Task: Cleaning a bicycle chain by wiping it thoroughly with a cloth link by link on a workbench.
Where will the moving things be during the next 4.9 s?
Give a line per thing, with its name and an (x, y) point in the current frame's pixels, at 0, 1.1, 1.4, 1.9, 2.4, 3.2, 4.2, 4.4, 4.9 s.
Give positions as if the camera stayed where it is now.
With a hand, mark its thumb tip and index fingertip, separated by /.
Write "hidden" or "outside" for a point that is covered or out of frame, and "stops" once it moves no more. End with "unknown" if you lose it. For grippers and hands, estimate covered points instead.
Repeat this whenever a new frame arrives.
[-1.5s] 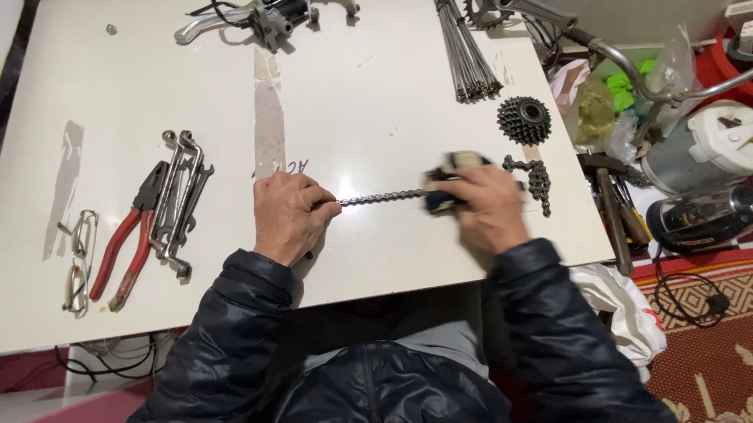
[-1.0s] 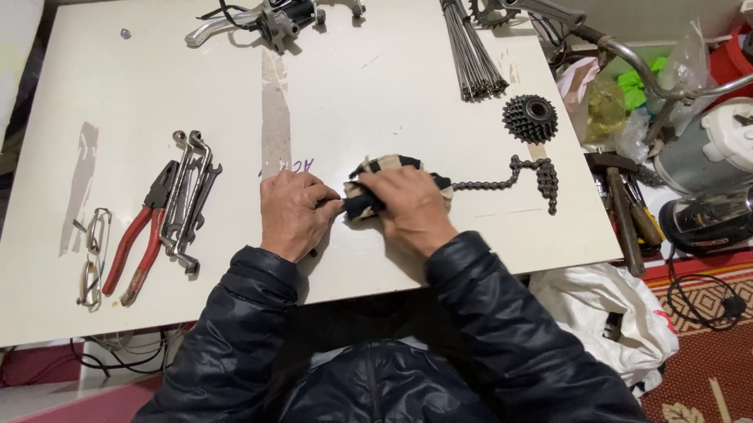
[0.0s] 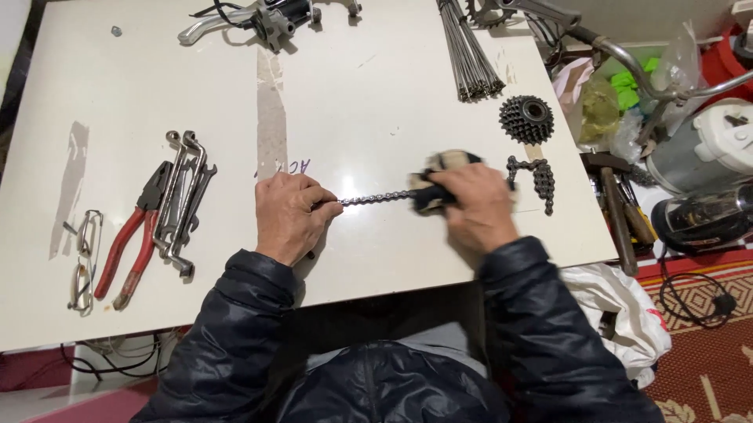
bicycle chain: (379, 197) (410, 197) (395, 205) (395, 207) (390, 208) (391, 207) (381, 210) (394, 206) (369, 204)
black and beige striped cloth: (442, 180) (515, 188) (491, 192) (457, 185) (429, 186) (436, 185) (423, 184) (469, 181) (498, 179)
left hand: (339, 204)/(335, 203) (391, 214)/(378, 213) (375, 214)/(366, 203) (382, 211)/(377, 212) (384, 210)/(378, 211) (383, 212)/(375, 210) (382, 211)/(375, 210) (380, 209)/(374, 209) (353, 208)/(347, 198)
right hand: (452, 204)/(432, 178) (517, 206)/(533, 178) (496, 209)/(496, 180) (464, 208)/(442, 189) (434, 206)/(416, 188) (444, 202)/(419, 187) (423, 212)/(404, 196) (473, 205)/(457, 187) (494, 197)/(482, 179)

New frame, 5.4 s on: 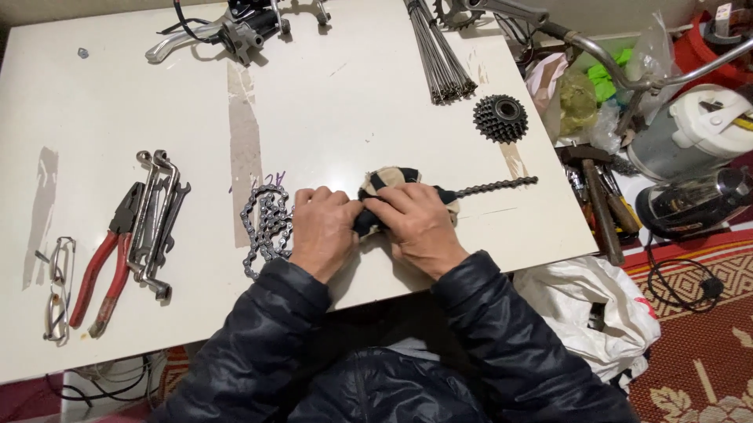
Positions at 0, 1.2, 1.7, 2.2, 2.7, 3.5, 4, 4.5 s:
bicycle chain: (273, 221) (365, 213) (367, 192) (339, 197) (303, 198) (301, 199) (312, 195) (331, 196)
black and beige striped cloth: (393, 193) (553, 183) (534, 184) (541, 180) (526, 179) (514, 182) (560, 171) (515, 152)
left hand: (358, 225)/(361, 215) (347, 219)/(345, 214) (348, 199)/(342, 197) (325, 222)/(315, 190) (310, 281)/(274, 206) (294, 266)/(264, 214) (302, 246)/(285, 212) (317, 232)/(288, 197)
right hand: (389, 219)/(368, 205) (537, 199)/(549, 177) (533, 201)/(526, 181) (539, 196)/(533, 176) (530, 194)/(519, 172) (517, 197)/(517, 178) (554, 167)/(562, 146) (514, 171)/(518, 151)

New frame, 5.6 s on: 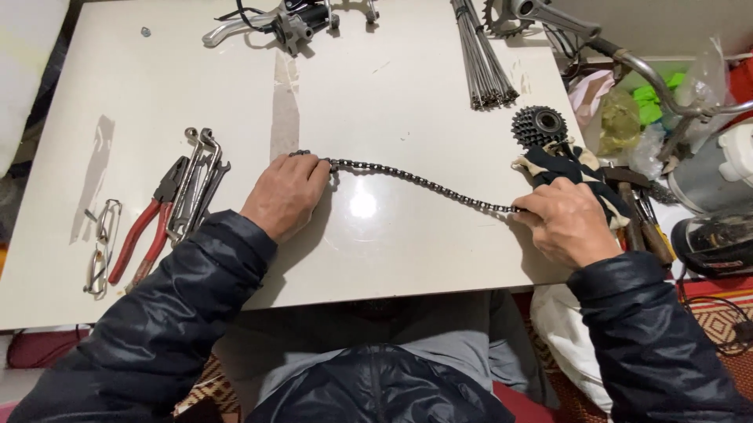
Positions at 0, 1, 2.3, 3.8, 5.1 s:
bicycle chain: (371, 167) (360, 166) (326, 153) (328, 159) (329, 159)
black and beige striped cloth: (573, 179) (573, 179) (407, 183) (520, 201) (396, 206)
left hand: (316, 175)/(324, 168) (334, 121)/(325, 125) (357, 215)/(353, 213) (353, 224)/(350, 225) (351, 225)/(344, 226)
right hand: (515, 214)/(517, 207) (504, 201)/(511, 197) (395, 211)/(381, 191) (535, 215)/(515, 187) (391, 237)/(376, 207)

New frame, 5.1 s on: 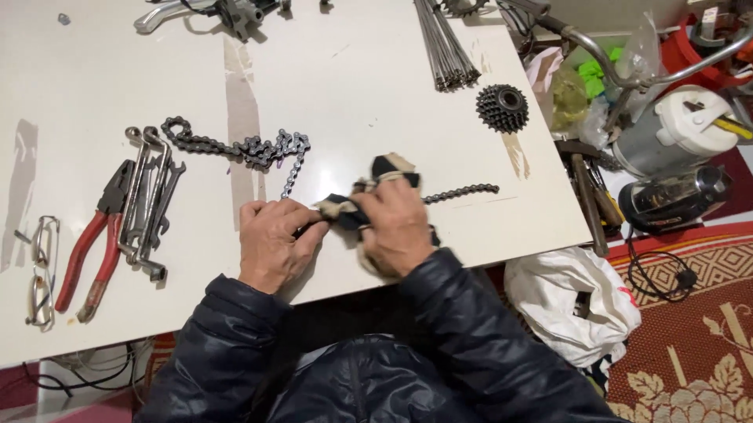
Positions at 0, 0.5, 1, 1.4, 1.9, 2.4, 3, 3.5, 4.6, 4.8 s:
black and beige striped cloth: (374, 197) (499, 182) (393, 193) (467, 188) (392, 201) (428, 199) (453, 186) (387, 196) (385, 195) (437, 184)
left hand: (329, 221)/(322, 223) (326, 221)/(324, 223) (328, 220)/(323, 221) (328, 221)/(325, 221) (324, 222)/(323, 225) (326, 223)/(325, 224) (369, 216)/(358, 205) (341, 203)/(336, 200) stops
right hand: (372, 230)/(354, 200) (518, 195)/(503, 168) (412, 226)/(380, 207) (485, 197)/(458, 178) (378, 238)/(377, 199) (433, 204)/(416, 178) (473, 194)/(447, 165) (399, 198)/(376, 165) (412, 205)/(372, 183) (467, 195)/(434, 168)

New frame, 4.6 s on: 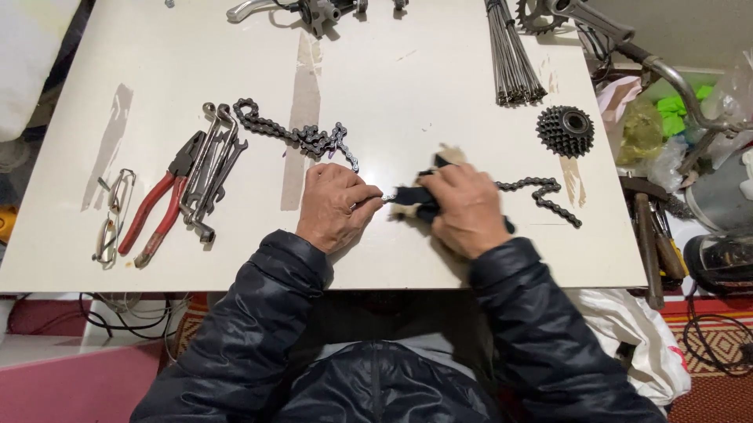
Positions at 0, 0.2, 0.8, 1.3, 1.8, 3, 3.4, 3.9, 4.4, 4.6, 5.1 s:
bicycle chain: (346, 153) (346, 154) (348, 153) (350, 156) (350, 157) (398, 201) (398, 201) (397, 200) (391, 201) (387, 200) (351, 163)
black and beige striped cloth: (428, 197) (483, 196) (431, 197) (477, 196) (477, 199) (485, 207) (486, 206) (485, 206) (485, 206) (485, 203) (418, 210)
left hand: (381, 198)/(380, 195) (382, 198)/(380, 195) (382, 198)/(381, 194) (383, 198)/(380, 196) (383, 197)/(381, 196) (384, 203)/(383, 198) (382, 202)/(382, 197) (384, 201)/(383, 196) (370, 206)/(374, 192) (362, 203)/(369, 196) (388, 220)/(388, 212)
right hand: (453, 212)/(418, 184) (513, 212)/(483, 179) (451, 212)/(418, 185) (505, 214)/(472, 175) (501, 211)/(475, 182) (505, 217)/(480, 184) (505, 219)/(480, 186) (503, 220)/(479, 186) (507, 221)/(482, 183) (509, 219)/(481, 180) (432, 230)/(396, 193)

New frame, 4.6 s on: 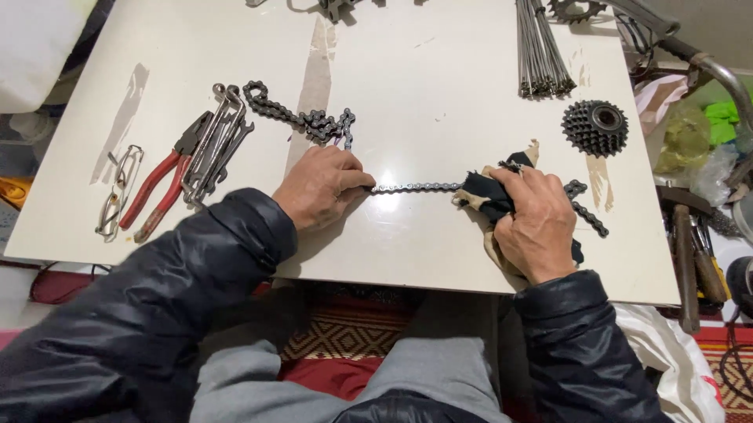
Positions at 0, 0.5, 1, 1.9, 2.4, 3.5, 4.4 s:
bicycle chain: (388, 189) (353, 148) (414, 198) (352, 151) (402, 189) (394, 198) (404, 193)
black and beige striped cloth: (494, 197) (420, 201) (512, 194) (442, 199) (495, 207) (435, 198) (485, 216)
left hand: (362, 190)/(370, 183) (390, 211)/(391, 203) (397, 201)/(400, 194) (411, 204)/(409, 198) (391, 188)/(386, 180) (391, 199)/(390, 191) (388, 193)/(387, 192)
right hand: (521, 217)/(491, 173) (434, 223)/(397, 182) (540, 204)/(511, 160) (468, 219)/(433, 177) (521, 220)/(488, 185) (455, 219)/(417, 186) (549, 110)/(555, 85)

